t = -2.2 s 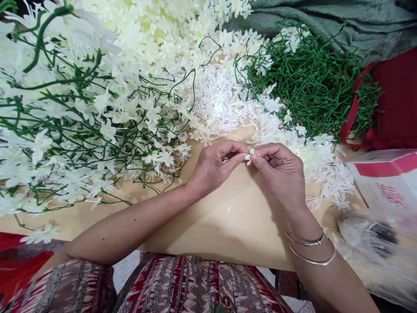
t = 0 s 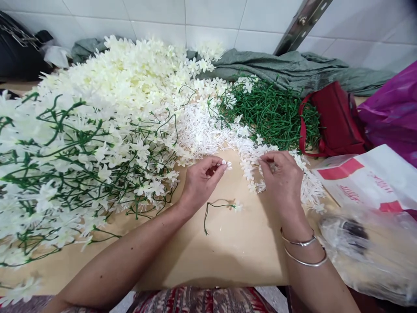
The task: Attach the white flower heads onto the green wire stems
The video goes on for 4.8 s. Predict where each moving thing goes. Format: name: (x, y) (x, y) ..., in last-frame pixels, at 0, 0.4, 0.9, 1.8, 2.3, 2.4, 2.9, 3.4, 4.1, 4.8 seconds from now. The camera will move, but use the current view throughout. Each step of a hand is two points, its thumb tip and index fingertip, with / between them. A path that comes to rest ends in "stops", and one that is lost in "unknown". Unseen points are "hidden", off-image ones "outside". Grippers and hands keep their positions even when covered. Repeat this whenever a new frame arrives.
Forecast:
green wire stem: (215, 204) (215, 204) (215, 204) (215, 204) (215, 204) (215, 204) (215, 204) (224, 205) (220, 200) (228, 183)
white flower head: (238, 206) (238, 206) (238, 206) (238, 206) (238, 206) (238, 206) (238, 206) (238, 206) (236, 216) (216, 222)
white flower head: (227, 164) (224, 163) (222, 163) (225, 163) (232, 169) (233, 169) (237, 168) (255, 163) (242, 176) (238, 184)
left hand: (226, 167)/(225, 168) (222, 164)/(223, 162) (223, 163)/(221, 162) (224, 165)/(222, 160) (229, 172)/(234, 167) (229, 172)/(235, 168) (233, 175)/(239, 170) (215, 231)/(222, 228) (229, 180)/(222, 183) (228, 184)/(225, 187)
right hand: (261, 159)/(260, 161) (281, 158)/(283, 157) (243, 169)/(242, 169) (230, 174)/(234, 172) (232, 171)/(240, 174) (232, 172)/(242, 175) (234, 170)/(238, 166) (251, 162)/(255, 168) (239, 176)/(239, 176) (234, 185)/(238, 186)

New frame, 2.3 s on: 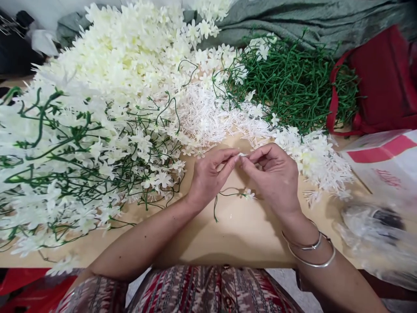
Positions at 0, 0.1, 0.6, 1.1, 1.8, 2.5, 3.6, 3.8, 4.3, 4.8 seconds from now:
green wire stem: (223, 193) (223, 193) (223, 193) (233, 193) (228, 188) (237, 170) (224, 199) (225, 194) (224, 199) (168, 152)
white flower head: (249, 195) (249, 195) (249, 195) (249, 195) (246, 204) (224, 209) (232, 218) (234, 212) (227, 208) hidden
white flower head: (242, 156) (243, 156) (247, 155) (268, 148) (253, 164) (248, 172) (237, 171) (239, 167) (240, 172) (184, 119)
left hand: (238, 159)/(243, 154) (238, 160)/(244, 155) (242, 163)/(250, 158) (223, 220)/(231, 217) (238, 169)/(230, 171) (237, 173)/(233, 176) (240, 170)/(235, 175) (239, 169)/(234, 172) (240, 172)/(235, 176) (157, 129)/(186, 114)
right hand: (241, 158)/(251, 161) (241, 159)/(253, 162) (243, 157)/(248, 152) (263, 148)/(269, 154) (249, 164)/(249, 164) (244, 174)/(248, 174) (232, 171)/(238, 171) (241, 167)/(240, 163) (233, 174)/(240, 171) (273, 150)/(271, 146)

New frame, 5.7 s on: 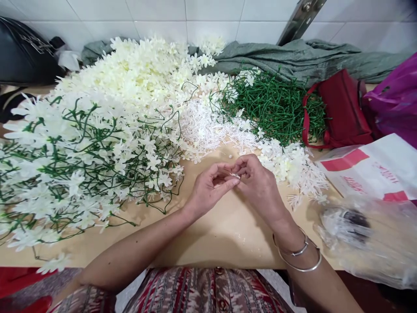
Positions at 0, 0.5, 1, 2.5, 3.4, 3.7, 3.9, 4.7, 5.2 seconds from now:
white flower head: (235, 176) (222, 174) (226, 175) (226, 165) (221, 163) (224, 165) stops
left hand: (239, 180)/(235, 171) (222, 168)/(219, 168) (227, 177)/(228, 177) (225, 173)/(229, 161) (222, 164)/(221, 164) (225, 167)/(226, 164) (224, 167)/(226, 162) (222, 164)/(223, 165) (223, 164)/(223, 165)
right hand: (229, 175)/(235, 167) (244, 158)/(241, 156) (224, 143)/(220, 147) (228, 168)/(234, 165) (228, 169)/(231, 168) (228, 167)/(226, 170) (229, 167)/(229, 170) (226, 165)/(230, 167) (225, 166)/(228, 170)

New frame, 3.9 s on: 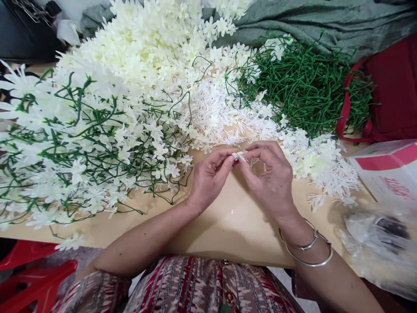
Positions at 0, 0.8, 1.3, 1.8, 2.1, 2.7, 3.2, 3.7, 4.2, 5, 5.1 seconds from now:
white flower head: (238, 156) (239, 155) (240, 155) (241, 153) (240, 153) (242, 154) (240, 153) (243, 154) (242, 158) (249, 154) (248, 154)
left hand: (238, 159)/(239, 153) (236, 155)/(236, 156) (237, 155)/(236, 157) (239, 154)/(237, 156) (239, 154)/(239, 156) (241, 155)/(242, 156) (238, 151)/(238, 154) (242, 156)/(243, 158) (241, 160)/(243, 159) (235, 160)/(239, 151) (227, 155)/(232, 144)
right hand: (243, 158)/(243, 162) (240, 156)/(244, 159) (238, 158)/(241, 162) (237, 156)/(241, 161) (237, 156)/(241, 161) (240, 155)/(244, 160) (238, 155)/(244, 159) (238, 156)/(244, 161) (239, 158)/(242, 158) (251, 158)/(253, 161) (251, 158)/(253, 161)

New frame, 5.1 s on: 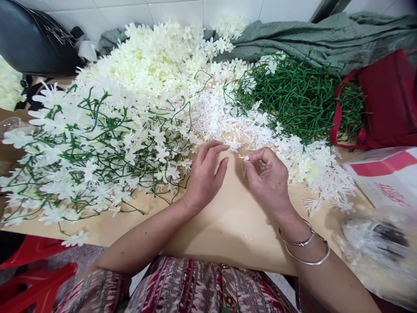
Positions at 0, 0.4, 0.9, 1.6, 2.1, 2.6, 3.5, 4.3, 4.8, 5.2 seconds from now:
white flower head: (245, 158) (243, 159) (247, 156) (238, 164) (237, 159) (239, 158) (242, 158) (238, 158) (238, 158) (251, 151)
white flower petal piece: hidden hidden (227, 146) (224, 155) (233, 160) (237, 158) (239, 159) (236, 159) (233, 159) hidden
left hand: (225, 159)/(229, 149) (207, 145)/(212, 139) (227, 149)/(220, 139) (231, 155)/(225, 155) (234, 158)/(238, 155) (235, 163)/(241, 158) (238, 166)/(238, 158) (237, 159)/(229, 163) (236, 159)/(228, 166) (241, 171)/(236, 174)
right hand: (248, 162)/(249, 165) (246, 162)/(248, 166) (247, 158)/(249, 158) (236, 165)/(239, 163) (237, 161)/(238, 161) (237, 161)/(240, 162) (240, 160)/(239, 160) (241, 161)/(240, 162) (240, 162)/(240, 164) (251, 153)/(255, 150)

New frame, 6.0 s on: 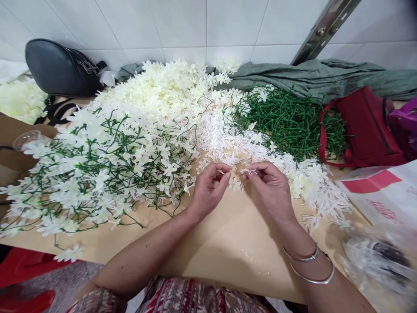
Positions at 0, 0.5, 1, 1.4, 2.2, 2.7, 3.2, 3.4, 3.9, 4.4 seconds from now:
white flower head: (248, 171) (253, 167) (262, 165) (268, 163) (268, 163) (257, 173) (243, 179) (242, 182) (240, 184) (234, 183)
green wire stem: hidden hidden hidden hidden (252, 164) (236, 189) (227, 197) (224, 198) (223, 200) (220, 207)
left hand: (231, 175)/(231, 172) (223, 145)/(228, 138) (258, 141)/(261, 133) (262, 140)/(259, 137) (258, 156)/(252, 157) (235, 185)/(232, 184) (235, 183)/(231, 184) (232, 182)/(230, 184) (233, 185)/(232, 188) (232, 186)/(229, 191)
right hand: (246, 171)/(247, 169) (251, 168)/(250, 167) (260, 168)/(258, 166) (267, 165)/(266, 163) (267, 163)/(267, 160) (252, 173)/(255, 171) (239, 180)/(241, 179) (238, 183)/(240, 181) (236, 185)/(239, 184) (232, 183)/(235, 184)

